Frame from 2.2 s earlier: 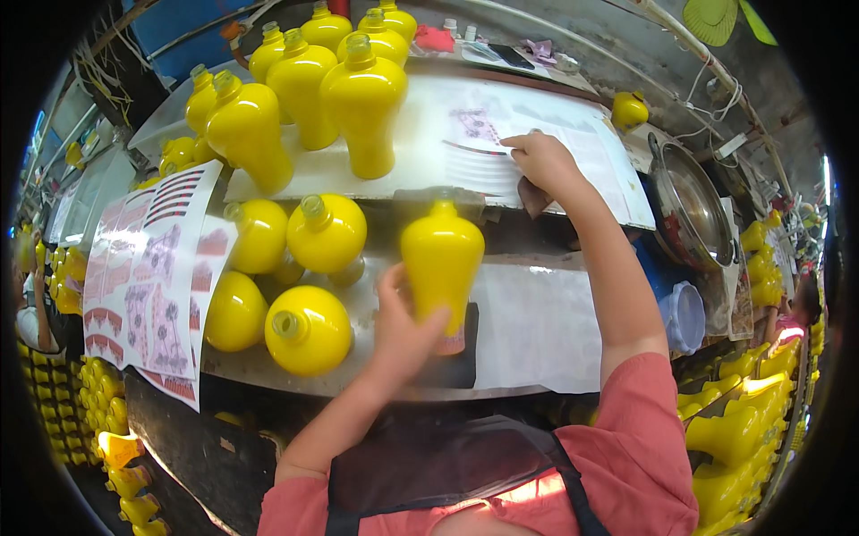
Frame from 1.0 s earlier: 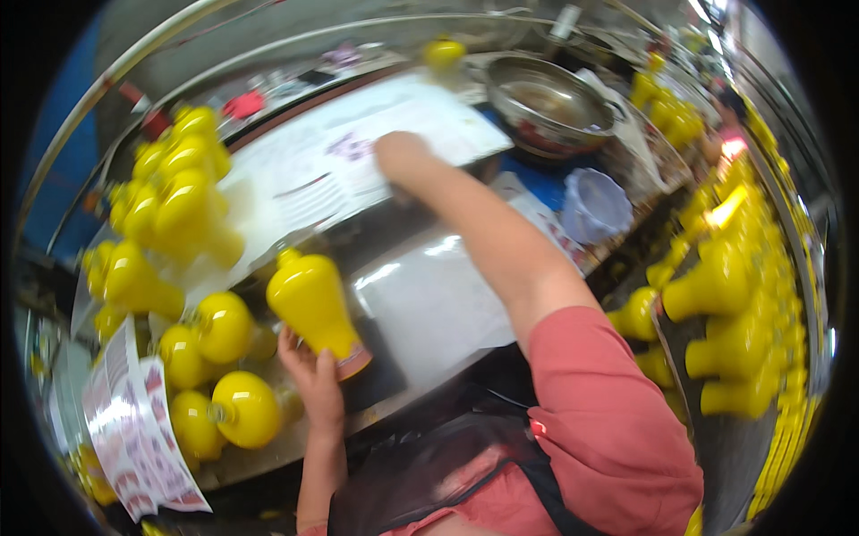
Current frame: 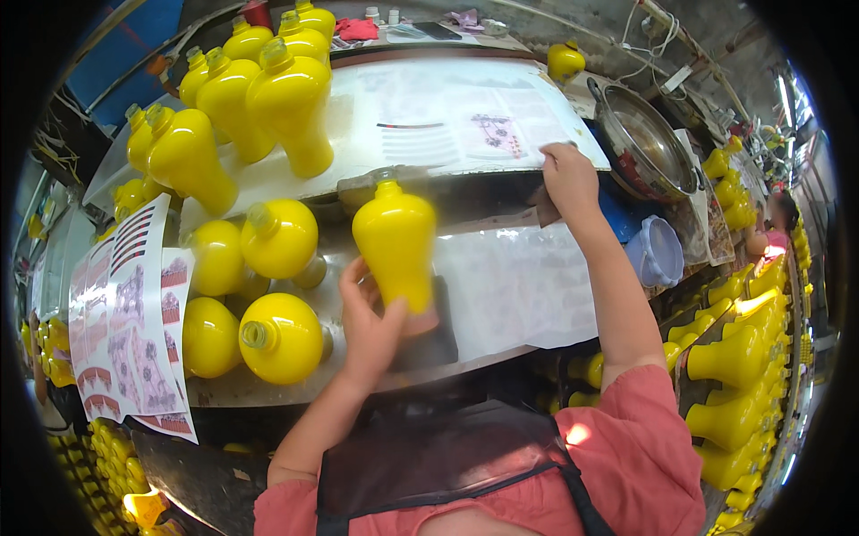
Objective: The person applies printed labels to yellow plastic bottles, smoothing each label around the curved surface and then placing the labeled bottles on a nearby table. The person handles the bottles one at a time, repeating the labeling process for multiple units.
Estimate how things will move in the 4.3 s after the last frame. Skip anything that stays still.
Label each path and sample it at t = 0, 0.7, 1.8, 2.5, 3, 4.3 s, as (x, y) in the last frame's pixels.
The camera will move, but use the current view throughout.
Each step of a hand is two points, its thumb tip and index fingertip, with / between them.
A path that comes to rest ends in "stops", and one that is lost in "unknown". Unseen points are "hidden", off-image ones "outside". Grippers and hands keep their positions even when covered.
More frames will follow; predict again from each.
purple flower decal: (495, 134) (495, 134) (506, 159) (413, 258) (410, 245) (404, 238)
brown flat scraper: (545, 206) (543, 213) (554, 214) (478, 240) (461, 220) (457, 240)
left hand: (399, 299)/(363, 258) (399, 295)/(365, 254) (395, 268)/(359, 226) (408, 273)/(357, 226) (403, 275)/(361, 228) (415, 264)/(350, 210)
right hand: (553, 155)/(540, 149) (533, 166)/(537, 177) (522, 158)/(521, 153) (417, 211)/(412, 203) (400, 200)/(406, 190) (400, 181)/(418, 181)

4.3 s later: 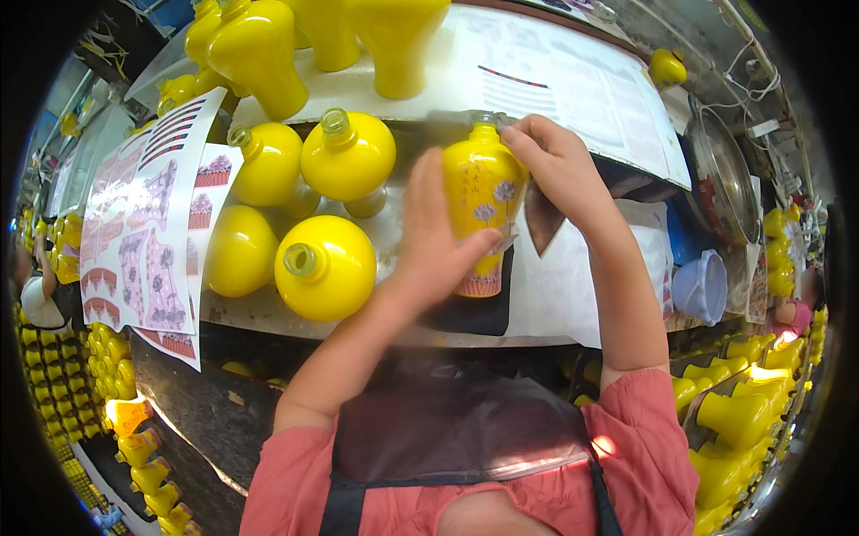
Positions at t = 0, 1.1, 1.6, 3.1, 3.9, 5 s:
brown flat scraper: (541, 218) (517, 287) (523, 264) (512, 296) (512, 269) (508, 284)
left hand: (488, 231)/(432, 152) (452, 231)/(428, 174) (480, 219)/(464, 154) (465, 225)/(423, 166) (481, 236)/(434, 152) (473, 216)/(429, 152)
right hand: (498, 137)/(512, 143) (497, 238)/(524, 162) (501, 183)/(515, 141) (488, 236)/(523, 175) (506, 197)/(526, 150) (495, 214)/(524, 159)

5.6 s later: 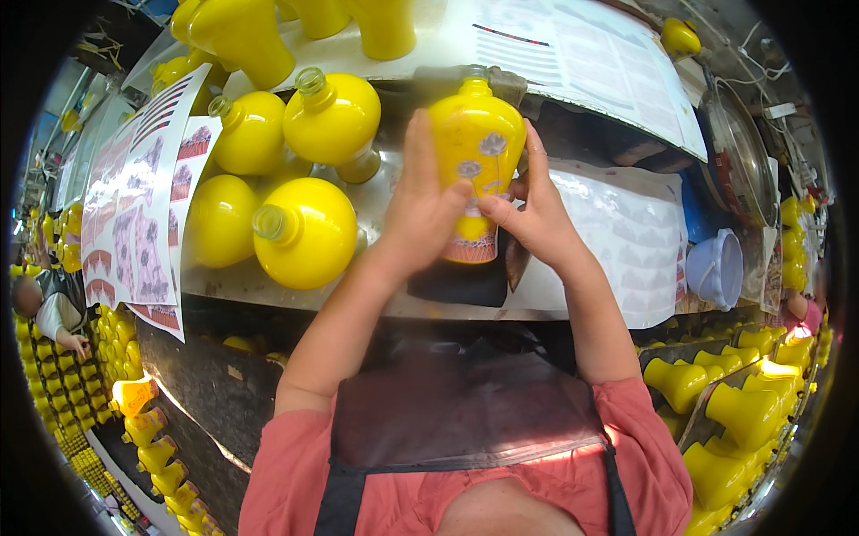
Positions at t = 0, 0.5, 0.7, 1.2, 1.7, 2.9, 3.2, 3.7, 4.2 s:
yellow vase-shaped bottle: (474, 165) (473, 166) (473, 165) (476, 164) (476, 164) (494, 151) (499, 140) (492, 137) (492, 140)
purple flower decal: (479, 161) (480, 162) (478, 162) (478, 160) (481, 162) (499, 154) (508, 145) (501, 136) (504, 138)
brown flat scraper: (515, 261) (526, 263) (524, 265) (520, 264) (511, 264) (540, 234) (546, 225) (535, 214) (545, 209)
left hand: (463, 183)/(420, 116) (464, 187)/(417, 122) (463, 189)/(414, 121) (460, 176)/(435, 107) (475, 190)/(465, 120) (500, 181)/(469, 108) (499, 165)/(476, 100) (494, 158)/(470, 95) (499, 157)/(462, 89)
right hand: (478, 198)/(522, 124) (497, 194)/(522, 130) (498, 192)/(521, 131) (499, 181)/(523, 126) (489, 190)/(525, 131) (511, 167)/(532, 102) (518, 173)/(539, 107) (505, 161)/(529, 101) (513, 162)/(531, 103)

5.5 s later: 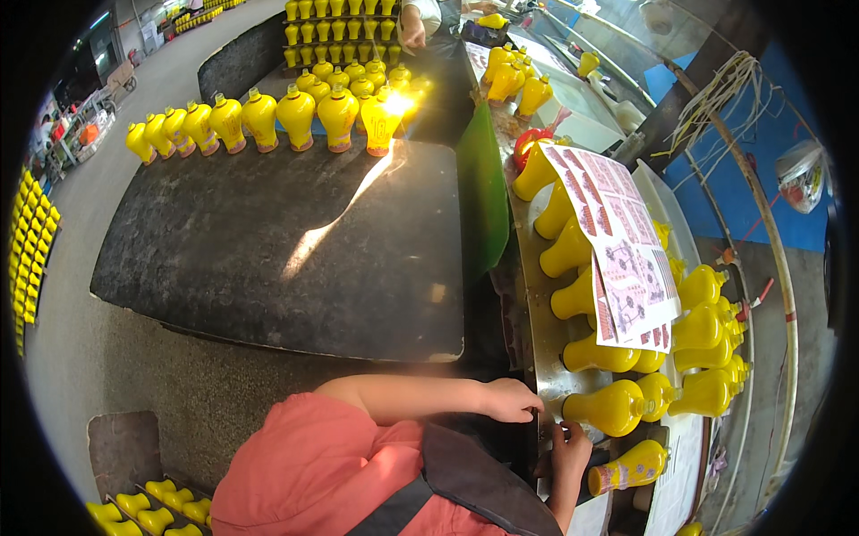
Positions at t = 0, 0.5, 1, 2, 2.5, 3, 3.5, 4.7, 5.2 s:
yellow vase-shaped bottle: (383, 122) (383, 122) (383, 122) (383, 122) (383, 122) (380, 124) (383, 126) (384, 142) (381, 139)
left hand: (527, 418)/(538, 413) (517, 412)/(529, 404) (511, 409)/(523, 402) (511, 391)/(518, 385) (368, 171)/(372, 168) (380, 95)/(370, 80) (377, 98)/(381, 91) (387, 109)/(375, 104) (372, 101)/(371, 99)

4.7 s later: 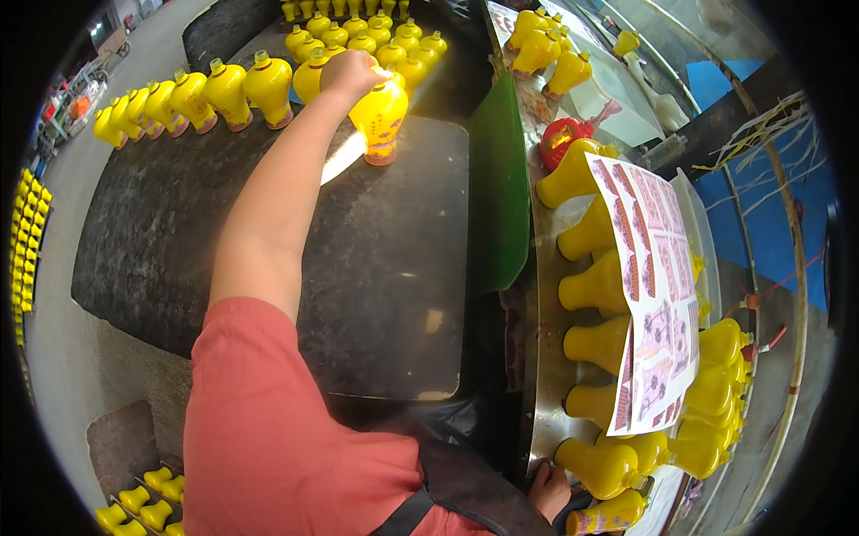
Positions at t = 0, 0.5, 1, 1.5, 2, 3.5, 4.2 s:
yellow vase-shaped bottle: (380, 118) (377, 114) (395, 131) (425, 219) (425, 246) (406, 168) (377, 95)
left hand: (385, 78)/(370, 71) (367, 67)/(365, 64) (401, 82)/(385, 80) (436, 151)/(425, 154) (441, 182)/(429, 183) (415, 116)/(402, 110) (373, 52)/(373, 48)

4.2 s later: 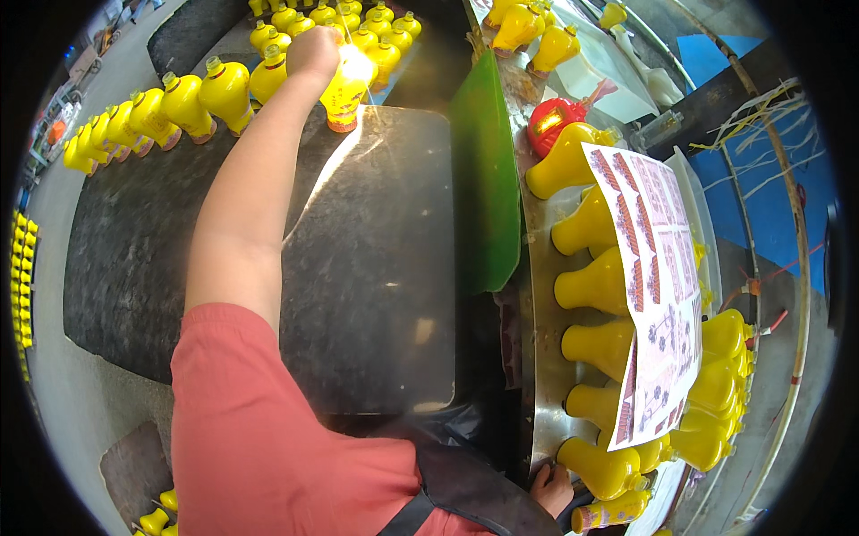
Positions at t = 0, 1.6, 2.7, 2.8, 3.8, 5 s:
left hand: (336, 42)/(337, 37) (333, 42)/(333, 28) (485, 450)/(492, 436) (488, 454)/(495, 439) (475, 442)/(485, 431) (476, 441)/(478, 432)

